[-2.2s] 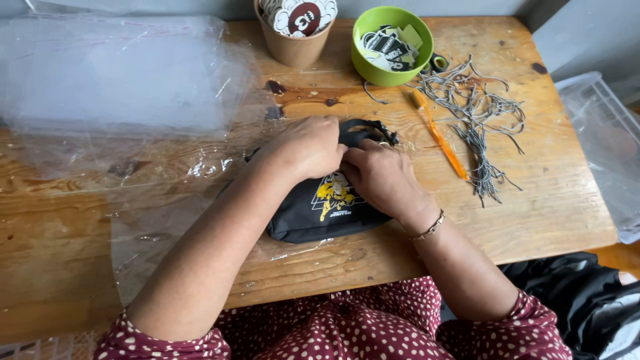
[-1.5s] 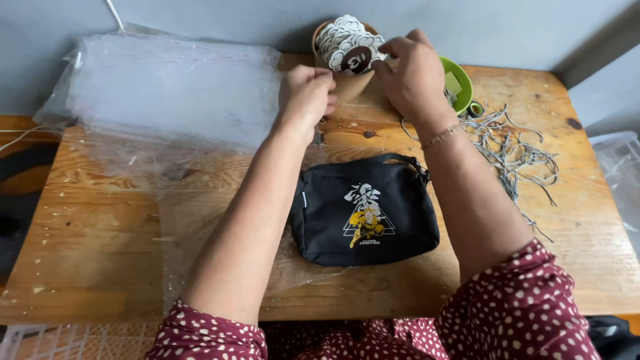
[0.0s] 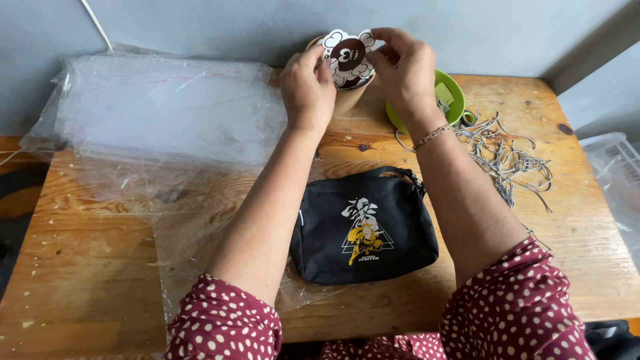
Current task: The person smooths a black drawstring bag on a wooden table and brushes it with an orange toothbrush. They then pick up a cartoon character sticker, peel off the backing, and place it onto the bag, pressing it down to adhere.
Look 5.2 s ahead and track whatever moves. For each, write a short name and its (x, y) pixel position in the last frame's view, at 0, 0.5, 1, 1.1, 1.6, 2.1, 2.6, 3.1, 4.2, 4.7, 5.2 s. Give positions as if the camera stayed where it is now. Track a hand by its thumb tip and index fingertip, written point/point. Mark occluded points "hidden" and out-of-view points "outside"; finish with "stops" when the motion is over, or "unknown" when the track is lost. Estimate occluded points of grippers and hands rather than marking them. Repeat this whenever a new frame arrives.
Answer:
cartoon skull and crossbones tag: (348, 55) (349, 76) (345, 77) (346, 75) (374, 123) (361, 208) (363, 202) (365, 204) (363, 195) (361, 190) (360, 188)
black and white twisted string: hidden hidden hidden hidden hidden hidden hidden hidden (389, 193) (407, 220) hidden
left hand: (323, 62)/(322, 46) (331, 68)/(335, 51) (326, 83)/(329, 58) (325, 77)/(325, 51) (381, 100)/(370, 108) (360, 187)/(361, 183) (366, 182)/(366, 179) (366, 185)/(366, 182) (357, 181)/(364, 175) (356, 181)/(357, 167) (358, 181)/(362, 167)
right hand: (369, 55)/(369, 35) (362, 58)/(367, 52) (351, 65)/(356, 57) (357, 61)/(362, 55) (392, 102)/(397, 104) (376, 195)/(380, 190) (400, 183)/(398, 174) (466, 159)/(467, 153) (385, 182)/(380, 167) (376, 182)/(378, 180) (370, 183)/(373, 185)

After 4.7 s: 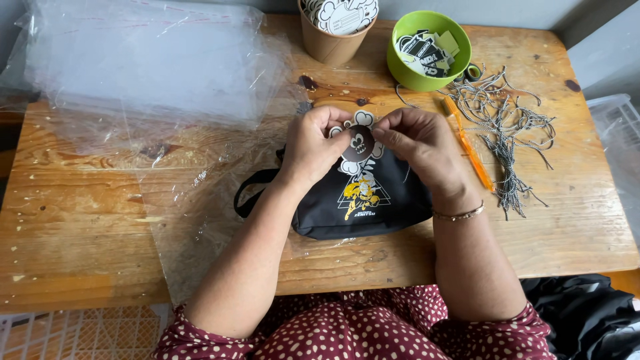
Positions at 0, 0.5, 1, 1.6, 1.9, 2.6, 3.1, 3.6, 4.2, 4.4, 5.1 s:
cartoon skull and crossbones tag: (358, 143) (358, 140) (359, 136) (364, 137) (365, 146) (358, 152) (357, 145) (359, 144) (361, 136) (362, 139) (369, 130)
black and white twisted string: (406, 172) hidden hidden hidden hidden (360, 133) (358, 131) hidden hidden hidden (370, 126)
left hand: (353, 133)/(355, 119) (355, 133)/(359, 117) (362, 135)/(367, 123) (362, 135)/(371, 123) (360, 132)/(371, 124) (363, 129)/(364, 131) (355, 129)/(358, 128) (358, 132)/(359, 127) (358, 126)/(360, 121) (362, 130)/(361, 125) (374, 140)/(372, 126)
right hand: (374, 133)/(377, 131) (368, 133)/(371, 135) (368, 135)/(373, 137) (369, 131)/(374, 130) (369, 129)/(375, 122) (365, 135)/(367, 131) (361, 137)/(366, 133) (365, 134)/(366, 132) (368, 130)/(366, 135) (366, 130)/(368, 136) (376, 122)/(371, 131)

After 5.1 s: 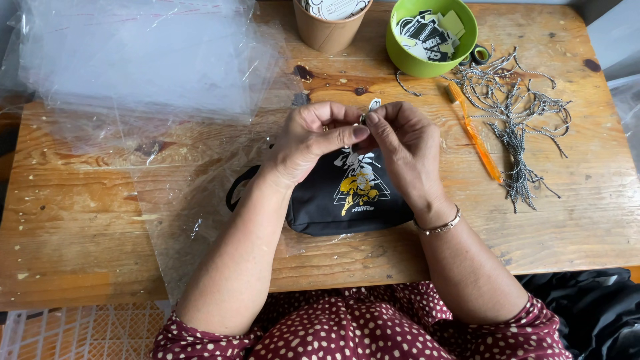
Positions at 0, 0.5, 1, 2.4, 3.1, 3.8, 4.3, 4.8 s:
cartoon skull and crossbones tag: (363, 122) (358, 125) (349, 131) (357, 134) stops
left hand: (367, 133)/(366, 118) (357, 126)/(359, 110) (345, 113)/(346, 103) (356, 126)/(364, 115) (353, 127)/(362, 116) (357, 126)/(367, 115) (345, 120)/(354, 111) (354, 124)/(363, 115)

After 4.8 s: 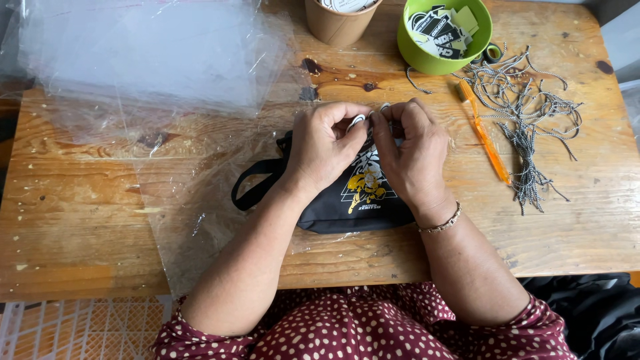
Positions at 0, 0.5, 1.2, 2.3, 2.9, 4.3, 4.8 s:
cartoon skull and crossbones tag: (366, 131) (367, 137) (371, 145) (373, 145) (372, 133) (370, 135) (370, 165)
black and white twisted string: hidden hidden hidden hidden hidden (376, 116) (359, 122)
left hand: (365, 120)/(375, 112) (367, 121)/(375, 111) (368, 123)/(376, 110) (374, 113)/(378, 116) (371, 112)/(373, 113) (378, 112)/(380, 117) (346, 106)/(348, 115)
right hand: (376, 112)/(383, 122) (377, 111)/(382, 120) (372, 113)/(377, 111) (375, 113)/(384, 117) (381, 116)/(380, 113) (375, 120)/(380, 116) (363, 142)/(366, 136)

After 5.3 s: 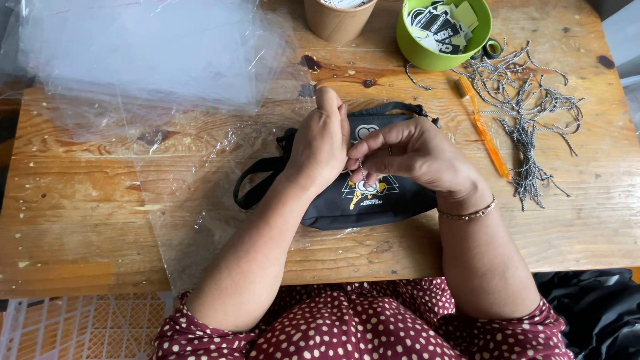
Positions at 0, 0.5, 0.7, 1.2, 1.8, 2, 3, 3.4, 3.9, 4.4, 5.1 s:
cartoon skull and crossbones tag: (367, 160) (372, 160) (373, 159) (377, 151) (375, 163) (376, 163) (365, 170) (365, 174) (367, 162) (378, 165) (379, 171)
black and white twisted string: (358, 160) (365, 119) (371, 119) (362, 122) (369, 117) (369, 118) hidden hidden hidden hidden hidden
left hand: (344, 105)/(339, 112) (347, 105)/(346, 112) (347, 105)/(346, 110) (349, 104)/(346, 110) (367, 111)/(359, 113) (367, 110)/(360, 115) (332, 134)/(328, 123) (338, 149)/(342, 123) (373, 101)/(378, 99) (389, 104)/(396, 102) (387, 116)/(385, 122)
right hand: (362, 171)/(351, 160) (371, 135)/(375, 133) (372, 131)/(376, 129) (393, 111)/(393, 94) (371, 130)/(363, 126) (365, 128)/(363, 132) (355, 161)/(357, 159) (355, 149)/(352, 150) (361, 138)/(362, 147) (378, 142)/(374, 146) (376, 154)/(374, 158)

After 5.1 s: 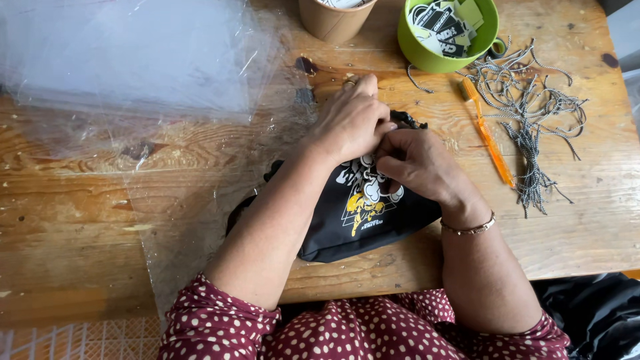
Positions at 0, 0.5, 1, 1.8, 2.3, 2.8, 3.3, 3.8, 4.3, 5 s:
cartoon skull and crossbones tag: (381, 182) (394, 177) (423, 176) (430, 192) (413, 191) (407, 180) (390, 182) (390, 182) (403, 188) (401, 161)
left hand: (388, 123)/(386, 129) (399, 124)/(387, 131) (400, 127)/(386, 126) (395, 131)/(398, 137) (392, 120)/(389, 120) (388, 118)/(394, 119) (385, 118)/(392, 119) (384, 116)/(391, 119) (383, 119)/(389, 119) (393, 118)/(395, 118)
right hand: (378, 165)/(375, 169) (392, 166)/(392, 170) (451, 172)/(450, 178) (402, 162)/(404, 168) (391, 158)/(393, 163) (401, 136)/(387, 133) (369, 159)/(384, 141) (374, 160)/(388, 145) (381, 156)/(389, 150) (396, 124)/(401, 121)

